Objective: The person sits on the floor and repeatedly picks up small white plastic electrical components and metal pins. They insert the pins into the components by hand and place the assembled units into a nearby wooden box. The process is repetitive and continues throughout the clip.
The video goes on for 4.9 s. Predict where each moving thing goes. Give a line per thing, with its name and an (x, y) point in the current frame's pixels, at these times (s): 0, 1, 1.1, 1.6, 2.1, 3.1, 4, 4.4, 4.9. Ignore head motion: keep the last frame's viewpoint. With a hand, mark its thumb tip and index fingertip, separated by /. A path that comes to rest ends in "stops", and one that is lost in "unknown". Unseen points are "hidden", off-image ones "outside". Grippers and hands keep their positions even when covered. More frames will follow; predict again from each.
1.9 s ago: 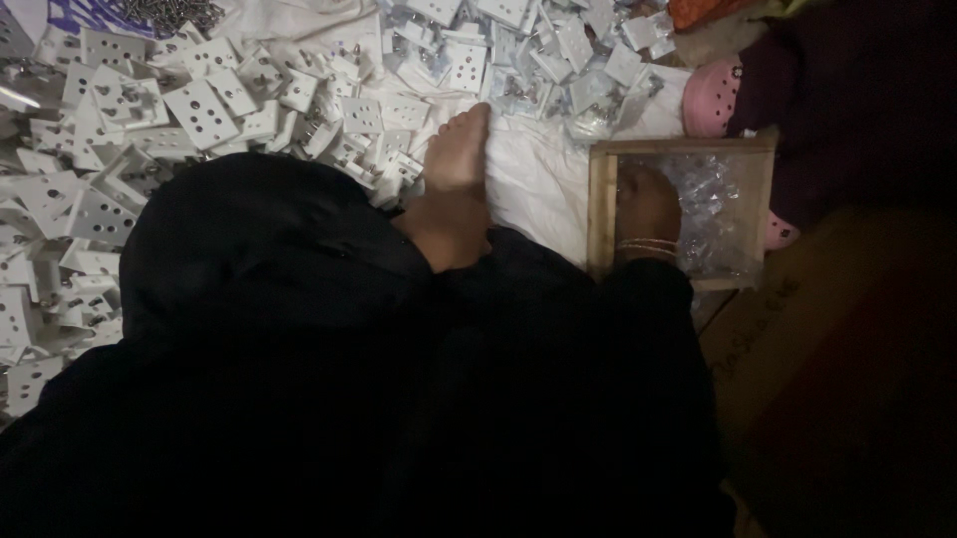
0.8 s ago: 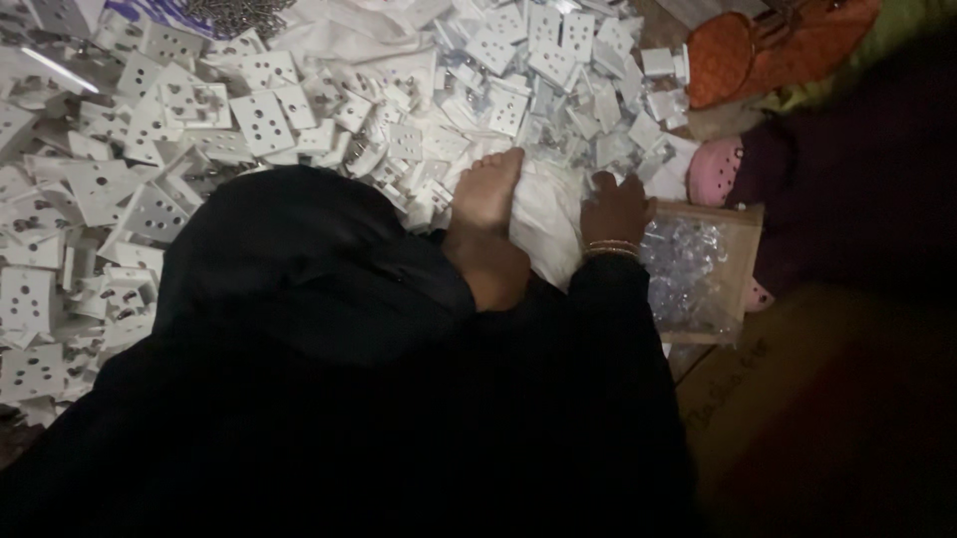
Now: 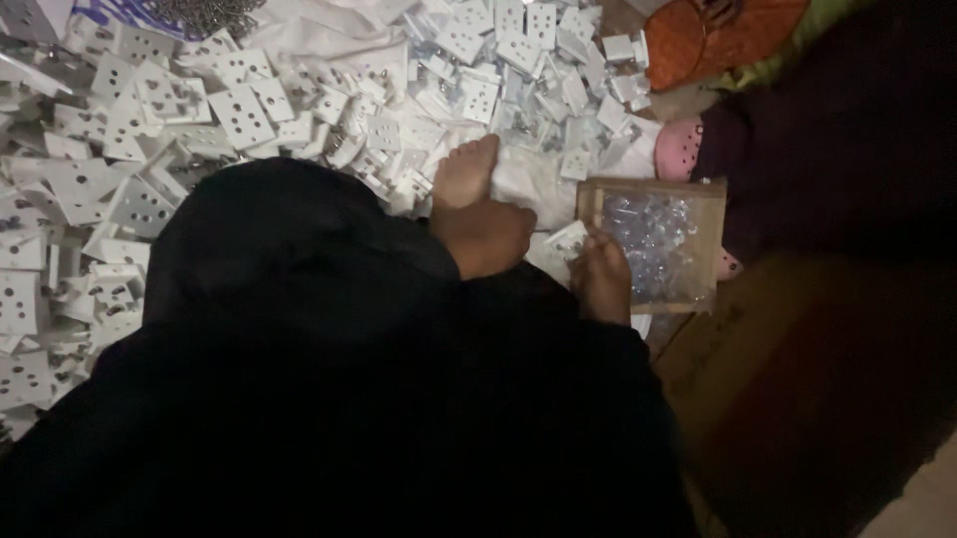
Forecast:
white plastic socket plate: (561, 250) (558, 275) (558, 273) (571, 276) (568, 270) (557, 283) (566, 280) stops
left hand: (520, 239)/(521, 239) (549, 312)/(527, 271) (552, 310)/(524, 277) (554, 308)/(539, 289) (563, 290)/(529, 299) (555, 318)/(533, 282) (563, 305)/(523, 287) (561, 301)/(535, 282) (553, 314)/(531, 300)
right hand: (590, 240)/(582, 228) (580, 249)/(563, 247) (581, 249)/(566, 246) (609, 253)/(568, 249) (596, 262)/(580, 254) (575, 253)/(558, 260) (599, 266)/(554, 260) (597, 263)/(544, 262) (604, 249)/(555, 275)

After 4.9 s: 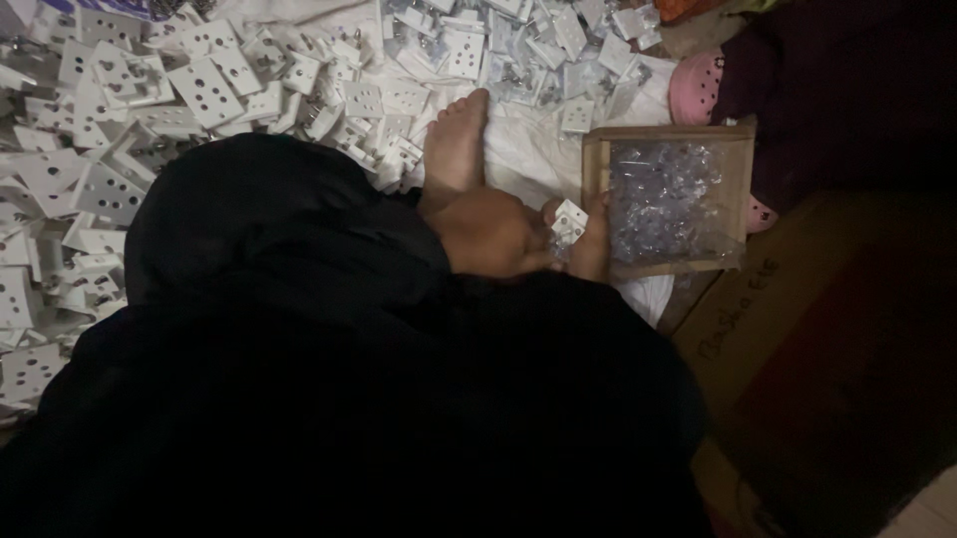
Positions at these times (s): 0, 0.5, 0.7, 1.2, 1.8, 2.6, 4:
white plastic socket plate: (568, 223) (580, 219) (568, 220) (549, 224) (548, 213) (547, 199) (545, 197)
thin metal pin: hidden hidden (549, 195) (556, 216) (520, 164) (529, 164) hidden
left hand: (549, 266)/(527, 254) (543, 274)/(518, 258) (547, 228)/(540, 202) (535, 228)/(539, 218) (513, 184)/(509, 168) (530, 189)/(536, 175) (529, 196)/(535, 187)
right hand: (608, 193)/(555, 226) (630, 199)/(576, 209) (612, 192)/(565, 198) (569, 199)/(543, 199) (613, 189)/(611, 179) (583, 193)/(572, 175) (551, 201)/(561, 175)

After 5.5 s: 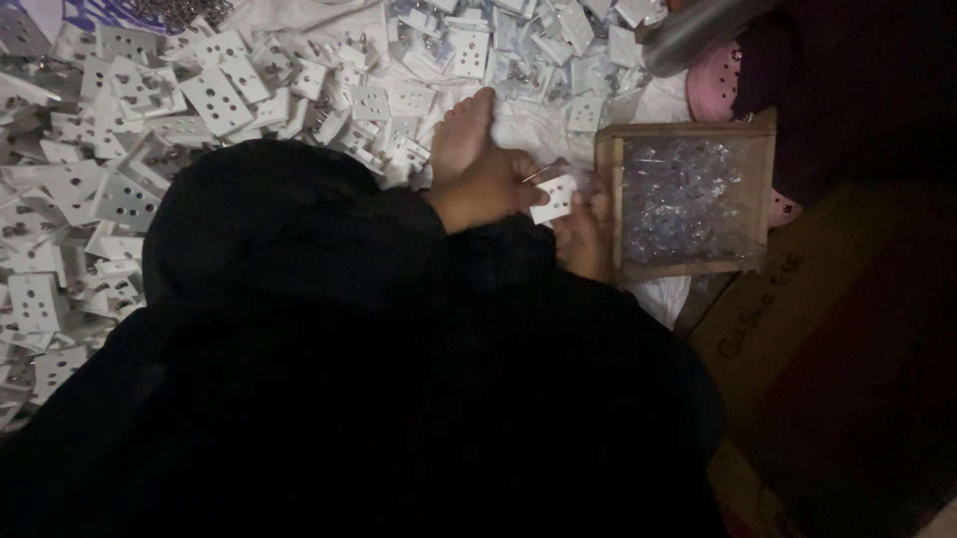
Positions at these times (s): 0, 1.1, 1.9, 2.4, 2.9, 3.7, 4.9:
white plastic socket plate: (552, 199) (463, 153) hidden hidden hidden hidden hidden
white plastic socket plate: hidden hidden hidden hidden hidden (553, 209) (573, 221)
left hand: (551, 199)/(541, 191) (460, 135)/(457, 124) (352, 59)/(339, 57) (395, 32)/(387, 20) (406, 24)/(399, 14) (523, 183)/(530, 179) (561, 247)/(523, 240)
right hand: (576, 190)/(577, 168) (529, 236)/(520, 232) (533, 227)/(524, 221) (549, 218)/(542, 211) (529, 209)/(533, 207) (577, 188)/(565, 182) (609, 195)/(570, 198)

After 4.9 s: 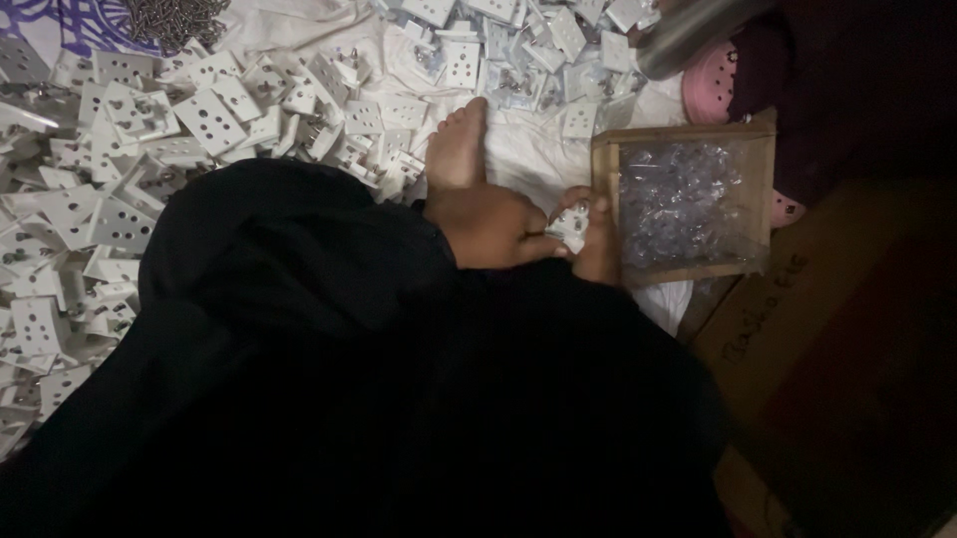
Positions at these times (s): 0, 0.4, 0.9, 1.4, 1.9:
left hand: (558, 256)/(520, 248) (564, 248)/(525, 262) (547, 256)/(513, 237) (553, 250)/(530, 202) (561, 240)/(537, 207)
right hand: (605, 200)/(566, 203) (577, 199)/(571, 197) (616, 191)/(588, 186) (572, 187)/(555, 194) (574, 176)/(561, 183)

